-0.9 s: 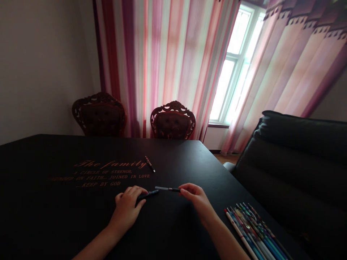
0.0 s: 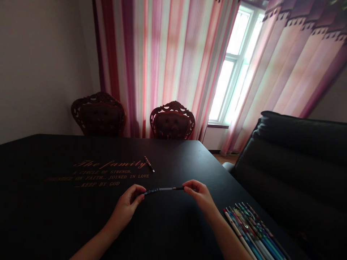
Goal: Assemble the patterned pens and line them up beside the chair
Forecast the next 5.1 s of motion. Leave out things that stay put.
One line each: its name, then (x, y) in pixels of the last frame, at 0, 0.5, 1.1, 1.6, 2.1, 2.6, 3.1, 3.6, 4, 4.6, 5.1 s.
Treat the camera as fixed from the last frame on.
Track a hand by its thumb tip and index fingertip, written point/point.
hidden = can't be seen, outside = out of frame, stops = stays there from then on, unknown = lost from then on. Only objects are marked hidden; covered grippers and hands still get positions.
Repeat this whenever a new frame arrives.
blue patterned pen: (151, 192) (158, 196) (158, 197) (160, 200) (159, 199) (158, 198) (158, 198) (159, 198) (158, 197) stops
left hand: (145, 195)/(146, 193) (148, 199)/(150, 193) (151, 201)/(152, 197) (151, 203)/(152, 199) (150, 201)/(151, 197) (150, 200)/(151, 196) (151, 200)/(151, 196) (150, 201)/(151, 197) (148, 200)/(150, 196) (141, 188)/(148, 185) (144, 192)/(147, 186)
right hand: (185, 187)/(183, 186) (179, 193)/(178, 189) (177, 194)/(176, 192) (176, 188)/(180, 208) (176, 190)/(179, 205) (176, 191)/(178, 204) (176, 190)/(178, 203) (175, 188)/(178, 208) (174, 190)/(173, 198) (172, 197)/(173, 196) (171, 200)/(173, 198)

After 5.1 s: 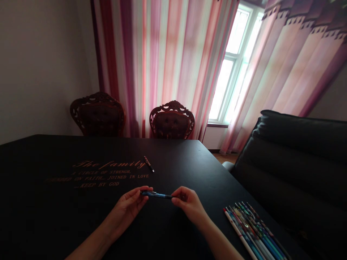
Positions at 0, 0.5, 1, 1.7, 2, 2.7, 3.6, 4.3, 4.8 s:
blue patterned pen: (159, 195) (159, 196) (178, 176) (267, 225) (268, 226) hidden hidden hidden hidden
brown patterned pen: (149, 164) (149, 164) (149, 164) (149, 164) (149, 164) (149, 164) (157, 202) (159, 206) (160, 205)
left hand: (144, 192)/(147, 187) (143, 193)/(147, 187) (142, 188)/(150, 187) (148, 193)/(153, 194) (147, 193)/(152, 194) (147, 194)/(153, 196) (148, 207)/(154, 195) (155, 212)/(157, 209) (157, 212)/(159, 210)
right hand: (171, 200)/(173, 198) (171, 202)/(171, 201) (194, 185)/(193, 186) (289, 243)/(284, 243) (291, 248)/(285, 244) (166, 190)/(166, 186) (166, 192)/(167, 210) (172, 197)/(174, 212) (171, 198)/(174, 209)

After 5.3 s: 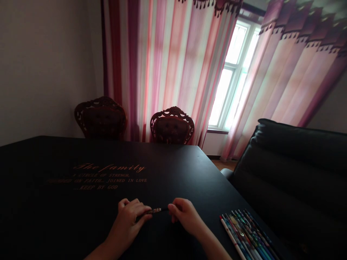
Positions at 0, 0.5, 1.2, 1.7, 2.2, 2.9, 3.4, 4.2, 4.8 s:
brown patterned pen: (156, 210) (157, 210) (147, 206) stops
black pen tip section: hidden hidden (187, 193) (174, 201) (182, 194) (171, 200) (176, 199) (177, 200) (165, 209)
pen ink refill: hidden hidden (174, 196) (157, 208) (157, 209) (156, 208) (156, 207) (155, 203) (153, 209)
left hand: (153, 215)/(154, 214) (153, 216)/(154, 214) (145, 210)/(150, 205) (145, 206)/(148, 203) (143, 210)/(146, 211) (146, 213)/(150, 211) (144, 209)/(145, 210) (143, 203)/(143, 205) (149, 208)/(148, 210)
right hand: (168, 204)/(170, 213) (167, 207)/(169, 207) (185, 189)/(186, 193) (173, 200)/(173, 201) (181, 192)/(180, 193) (172, 199)/(171, 198) (177, 202)/(175, 198) (178, 202)/(175, 199) (168, 212)/(165, 208)

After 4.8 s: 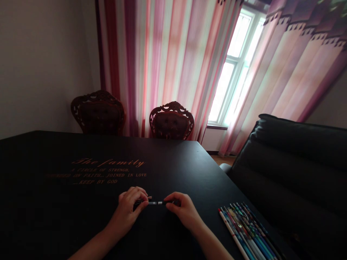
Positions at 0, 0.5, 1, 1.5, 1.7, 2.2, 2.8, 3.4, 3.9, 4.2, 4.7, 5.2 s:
brown patterned pen: (147, 198) (145, 199) (147, 198) (151, 200) (154, 202) (156, 205) (156, 205) (156, 205) (156, 204) (156, 202) (158, 193) (159, 195)
black pen tip section: (165, 202) (175, 192) (176, 193) (173, 196) (170, 198) hidden hidden hidden hidden hidden hidden hidden
pen ink refill: (153, 203) (160, 191) (161, 195) (160, 199) hidden hidden hidden hidden hidden hidden hidden hidden
left hand: (149, 202)/(147, 204) (140, 201)/(144, 199) (144, 201)/(145, 200) (146, 203)/(148, 203) (147, 205)/(150, 206) (148, 208)/(151, 211) (149, 207)/(152, 210) (149, 207)/(151, 209) (149, 207)/(151, 210) (150, 205)/(151, 200) (142, 190)/(145, 187) (144, 195)/(143, 191)
right hand: (167, 205)/(165, 201) (175, 194)/(173, 192) (177, 195)/(174, 193) (174, 198)/(171, 195) (171, 201)/(168, 199) (166, 204)/(166, 204) (167, 200)/(168, 208) (166, 202)/(167, 207) (165, 207)/(165, 202) (168, 203)/(167, 200) (172, 195)/(172, 194) (170, 197)/(171, 196)

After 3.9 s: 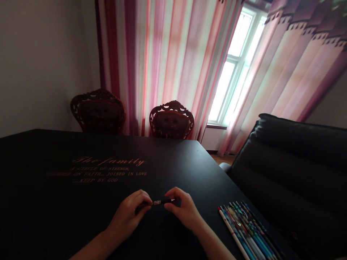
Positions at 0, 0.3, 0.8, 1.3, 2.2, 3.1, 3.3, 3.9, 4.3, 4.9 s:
brown patterned pen: (156, 202) (156, 200) (159, 192) (159, 194) (222, 184) (264, 221) hidden hidden hidden hidden
bunch of patterned pens: (245, 230) (245, 230) (245, 230) (245, 230) (245, 230) (245, 230) (245, 230) (245, 226) (246, 221) (237, 211)
left hand: (150, 205)/(152, 208) (150, 203)/(152, 199) (143, 188)/(146, 185) (144, 193)/(144, 189) (148, 190)/(149, 191) (149, 194)/(152, 194) stops
right hand: (165, 205)/(166, 200) (168, 201)/(167, 199) (173, 193)/(173, 192) (171, 195)/(171, 195) (237, 197)/(235, 199) (273, 226)/(275, 221) (249, 221)/(256, 210) (240, 240)/(244, 211) (247, 234)/(243, 209) (246, 224)/(234, 197)

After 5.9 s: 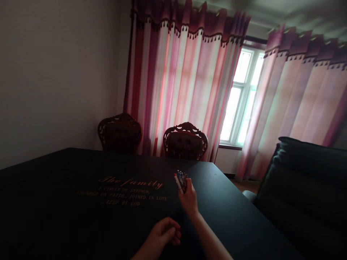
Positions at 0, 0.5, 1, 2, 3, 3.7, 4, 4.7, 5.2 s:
bunch of patterned pens: (182, 182) (174, 191) (174, 191) (173, 191) (172, 199) (179, 199) stops
white pen with red tip: hidden hidden hidden hidden (163, 213) (154, 215) (154, 210) (179, 219) (176, 223)
left hand: (179, 229)/(179, 232) (179, 228)/(180, 231) (179, 228)/(181, 231) (179, 229)/(181, 232) (159, 217)/(164, 209) (164, 223)/(162, 224) (156, 218)/(157, 219) (180, 235)/(174, 232) (172, 220)/(171, 219)
right hand: (183, 191)/(182, 182) (179, 201)/(174, 194) (178, 201)/(174, 193) (178, 200)/(174, 193) (179, 187)/(186, 185) (195, 203)/(191, 195) (199, 208)/(193, 198) (183, 221)/(181, 225) (191, 217)/(189, 235)

